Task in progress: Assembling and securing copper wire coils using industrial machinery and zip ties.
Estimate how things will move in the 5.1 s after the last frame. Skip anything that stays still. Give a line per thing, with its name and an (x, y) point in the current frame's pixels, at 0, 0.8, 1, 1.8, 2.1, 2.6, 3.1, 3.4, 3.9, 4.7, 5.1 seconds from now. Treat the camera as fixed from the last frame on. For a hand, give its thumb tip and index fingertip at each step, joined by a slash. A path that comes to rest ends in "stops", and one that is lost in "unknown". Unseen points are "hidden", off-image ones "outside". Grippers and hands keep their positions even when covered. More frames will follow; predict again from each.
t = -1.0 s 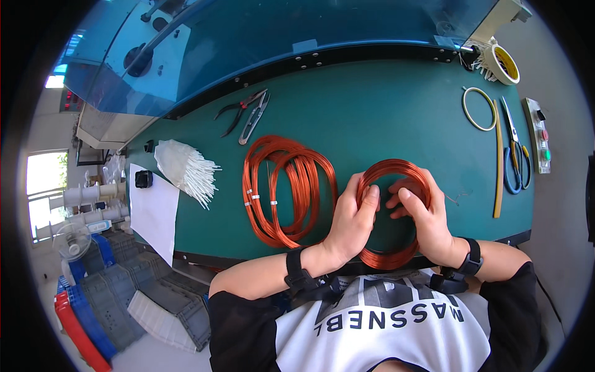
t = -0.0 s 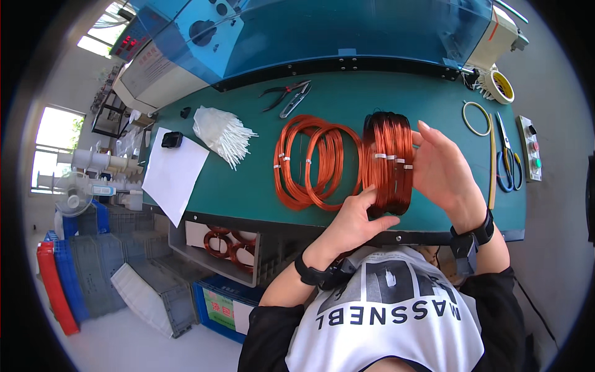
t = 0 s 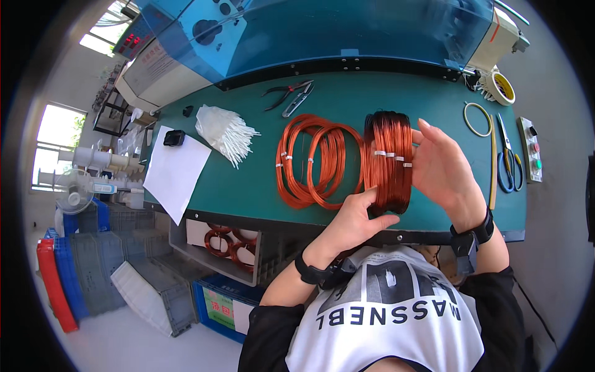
thick bunch of copper wire coils: (382, 162) (388, 163) (365, 157) (349, 165) stops
single tied copper wire coil: (406, 164) (411, 170) (414, 169) (417, 160) (413, 160) (384, 159) (374, 167) (374, 164) (380, 172) stops
left hand: (393, 220)/(397, 196) (395, 192)/(400, 184) (360, 179)/(361, 168) (413, 196)/(413, 211) (411, 190)/(408, 209) (366, 165)/(372, 152) (336, 100)/(337, 98) (328, 112)/(325, 111) (331, 199)/(324, 209) (329, 206)/(327, 206) (329, 204)/(328, 203)
right hand: (423, 121)/(393, 132) (428, 122)/(399, 129) (429, 127)/(405, 131) (419, 119)/(410, 125) (410, 130)/(402, 131) (392, 117)/(381, 108) (379, 125)/(374, 124) (375, 117)/(375, 118) (418, 175)/(432, 148) (431, 194)/(444, 174) (435, 190)/(448, 170)

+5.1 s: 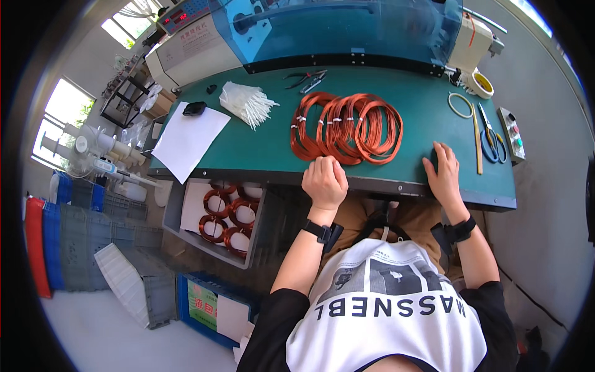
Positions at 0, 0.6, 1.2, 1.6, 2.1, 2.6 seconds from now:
translucent blue machine safety cover: (339, 20) (339, 20) (339, 20) (339, 20) (339, 20) outside
left hand: (336, 162)/(334, 162) (335, 165)/(333, 166) (334, 165)/(329, 167) (298, 147)/(290, 143) (440, 21)/(430, 5) outside
right hand: (428, 161)/(437, 142) (426, 166)/(434, 146) (431, 168)/(437, 150) (497, 148)/(499, 141) (496, 164)/(507, 150) (501, 151)/(506, 149)

